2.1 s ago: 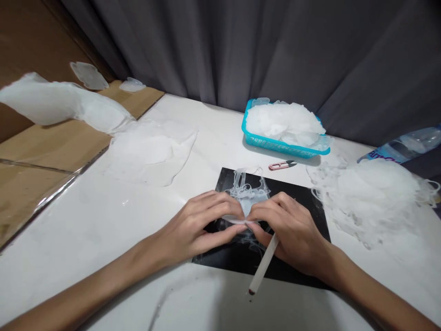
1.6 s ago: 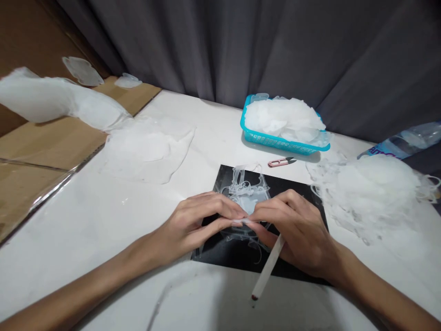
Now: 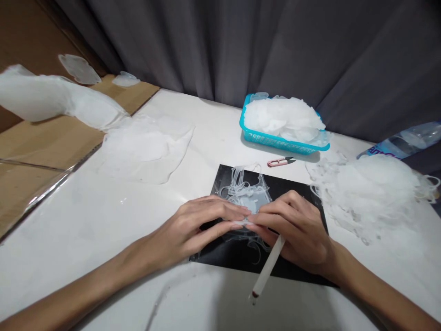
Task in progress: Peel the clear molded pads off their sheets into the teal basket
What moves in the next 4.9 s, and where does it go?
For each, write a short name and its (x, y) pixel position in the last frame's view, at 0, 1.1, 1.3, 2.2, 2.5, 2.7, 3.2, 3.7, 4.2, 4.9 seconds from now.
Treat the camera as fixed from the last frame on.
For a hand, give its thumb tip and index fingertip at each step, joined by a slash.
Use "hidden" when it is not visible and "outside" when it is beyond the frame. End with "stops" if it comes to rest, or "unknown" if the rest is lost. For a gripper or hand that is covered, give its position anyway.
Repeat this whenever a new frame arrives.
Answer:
white pen-shaped craft knife: (271, 260) (278, 184) (267, 189) (259, 189) stops
pink thread snips: (280, 162) (280, 162) (280, 162) (280, 168) (284, 183) (273, 187) (265, 193) (267, 197) (257, 208) (257, 206)
clear molded pad: (240, 222) (231, 238) (230, 236) (226, 226) (223, 227) (224, 227) (223, 220) (227, 215) (220, 230) (219, 232)
left hand: (233, 227)/(249, 225) (241, 221)/(233, 227) (242, 222)/(234, 226) (241, 214)/(242, 218) (238, 200)/(240, 213) (240, 203)/(238, 212) (242, 219)/(239, 216) stops
right hand: (253, 224)/(252, 224) (262, 193)/(264, 186) (268, 189)/(270, 189) (284, 171)/(283, 174) (294, 171)/(290, 165) (287, 176)/(271, 179) (272, 197)/(263, 191) (271, 202)/(264, 195) (270, 213)/(251, 194) (269, 209)/(251, 199)

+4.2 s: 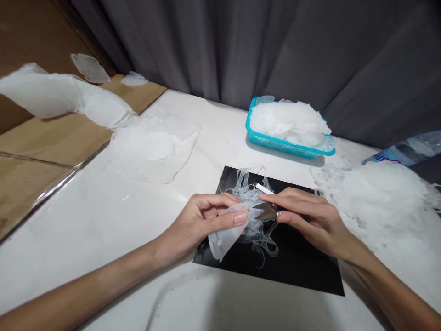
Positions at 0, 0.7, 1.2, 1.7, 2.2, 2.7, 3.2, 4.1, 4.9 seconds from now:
pink thread snips: (269, 211) (268, 209) (266, 210) (264, 210) (264, 210) (277, 199) (284, 173) (292, 169) (292, 169)
clear molded pad: (227, 232) (227, 234) (227, 234) (226, 234) (227, 234) (227, 232) (234, 217) (239, 240) (238, 233)
left hand: (247, 219)/(246, 219) (246, 220)/(247, 220) (249, 220)/(248, 218) (248, 219)/(249, 217) (248, 218)/(247, 220) (247, 218)/(246, 218) (247, 222)/(248, 217) (250, 243)/(248, 239) (248, 234)/(243, 233)
right hand: (277, 216)/(259, 196) (276, 212)/(260, 202) (276, 215)/(260, 201) (274, 215)/(259, 200) (275, 214)/(260, 201) (284, 203)/(270, 189) (286, 175)/(278, 166) (268, 232)/(264, 229) (275, 195)/(271, 200)

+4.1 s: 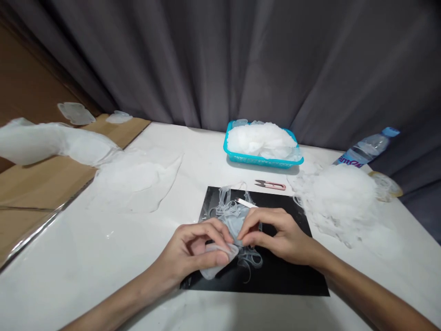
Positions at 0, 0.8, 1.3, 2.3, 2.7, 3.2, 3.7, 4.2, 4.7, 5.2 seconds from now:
clear molded pad: (218, 258) (219, 251) (217, 245) (195, 222) (216, 165) (246, 123) hidden hidden hidden hidden
stringy clear sheet remnant: (235, 223) (235, 223) (235, 223) (231, 234) (391, 159) hidden hidden hidden hidden hidden
left hand: (228, 259)/(227, 256) (228, 252)/(224, 251) (227, 252)/(227, 251) (210, 219)/(213, 222) (232, 166)/(229, 163) (260, 121)/(253, 118) (233, 109)/(229, 106) (177, 163)/(170, 154) (174, 164)/(170, 158) (168, 164)/(160, 162)
right hand: (241, 246)/(240, 245) (250, 211)/(249, 216) (269, 203)/(270, 205) (236, 231)/(232, 228) (374, 157)/(373, 171) (339, 167)/(354, 156) (298, 181)/(293, 173) (263, 192)/(264, 189) (260, 194)/(259, 192) (264, 195)/(262, 196)

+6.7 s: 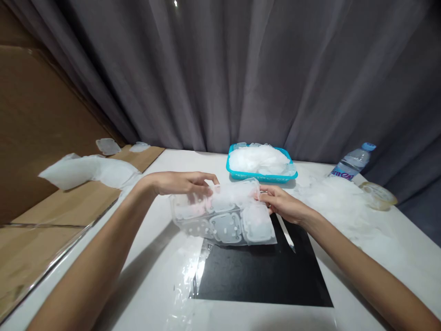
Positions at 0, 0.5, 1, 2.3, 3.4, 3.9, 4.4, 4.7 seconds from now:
clear sheet of molded pads: (224, 215) (234, 196) (213, 234) (233, 242) (240, 223) stops
clear molded pad: hidden hidden hidden (256, 189) (262, 194) (259, 196) (259, 202) (288, 185)
left hand: (217, 195)/(220, 193) (210, 183)/(208, 178) (224, 188)/(226, 185) (249, 201)/(252, 198) (257, 198)/(258, 188) (257, 197)/(258, 190) (256, 198)/(259, 198) (250, 212)/(251, 194)
right hand: (252, 197)/(251, 198) (265, 184)/(263, 190) (266, 253)/(261, 261) (260, 182)/(259, 184) (272, 181)/(271, 187) (271, 183)/(270, 190) (270, 198)/(262, 194) (294, 176)/(291, 178)

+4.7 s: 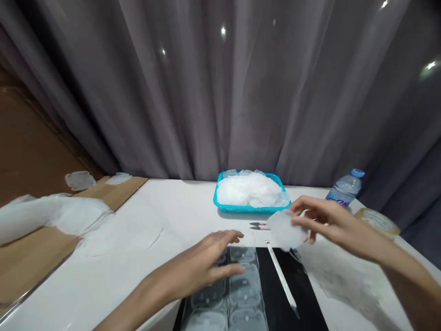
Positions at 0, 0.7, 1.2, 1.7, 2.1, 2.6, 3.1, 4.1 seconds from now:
white pen-shaped craft knife: (282, 279) (282, 279) (282, 279) (282, 279) (282, 279) (285, 278) (289, 284) (298, 299)
clear sheet of molded pads: (228, 294) (228, 294) (228, 294) (228, 294) (228, 294) (232, 304) outside outside
clear molded pad: hidden hidden hidden hidden hidden (246, 254) (254, 264) (257, 271)
left hand: (243, 269)/(245, 238) (246, 286)/(248, 243) (245, 291)/(245, 241) (244, 287)/(245, 240) (244, 286)/(247, 239) (249, 271)/(244, 233) (258, 305)/(251, 250) (263, 312)/(253, 259)
right hand: (292, 222)/(290, 221) (329, 207)/(318, 204) (311, 220)/(308, 223) (317, 209)/(309, 207) (331, 212)/(343, 220) (283, 278)/(272, 256) unknown

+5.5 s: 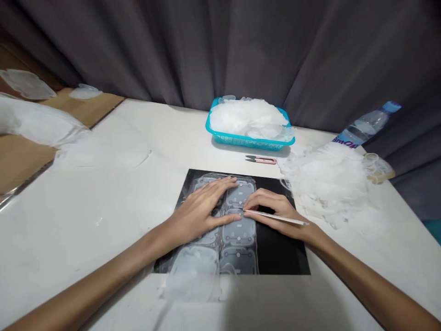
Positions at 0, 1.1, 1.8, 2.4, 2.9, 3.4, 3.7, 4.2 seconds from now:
white pen-shaped craft knife: (274, 217) (270, 236) (286, 195) (292, 230) (280, 233) (282, 230) (284, 233) (270, 240)
clear molded pad: (240, 193) (240, 193) (245, 178) (239, 200) (232, 196) (232, 196) (233, 197) (237, 202)
left hand: (239, 219)/(238, 186) (241, 220)/(239, 185) (241, 218)/(234, 172) (234, 204)/(236, 201) (235, 196)/(236, 195) (239, 201)/(235, 202) (240, 203)/(235, 205) (232, 211)/(241, 198)
right hand: (249, 216)/(246, 216) (246, 217)/(237, 203) (260, 175)/(256, 178) (264, 202)/(258, 200) (256, 202)/(253, 206) (254, 202)/(252, 207) (255, 203)/(255, 209) (245, 210)/(239, 207)

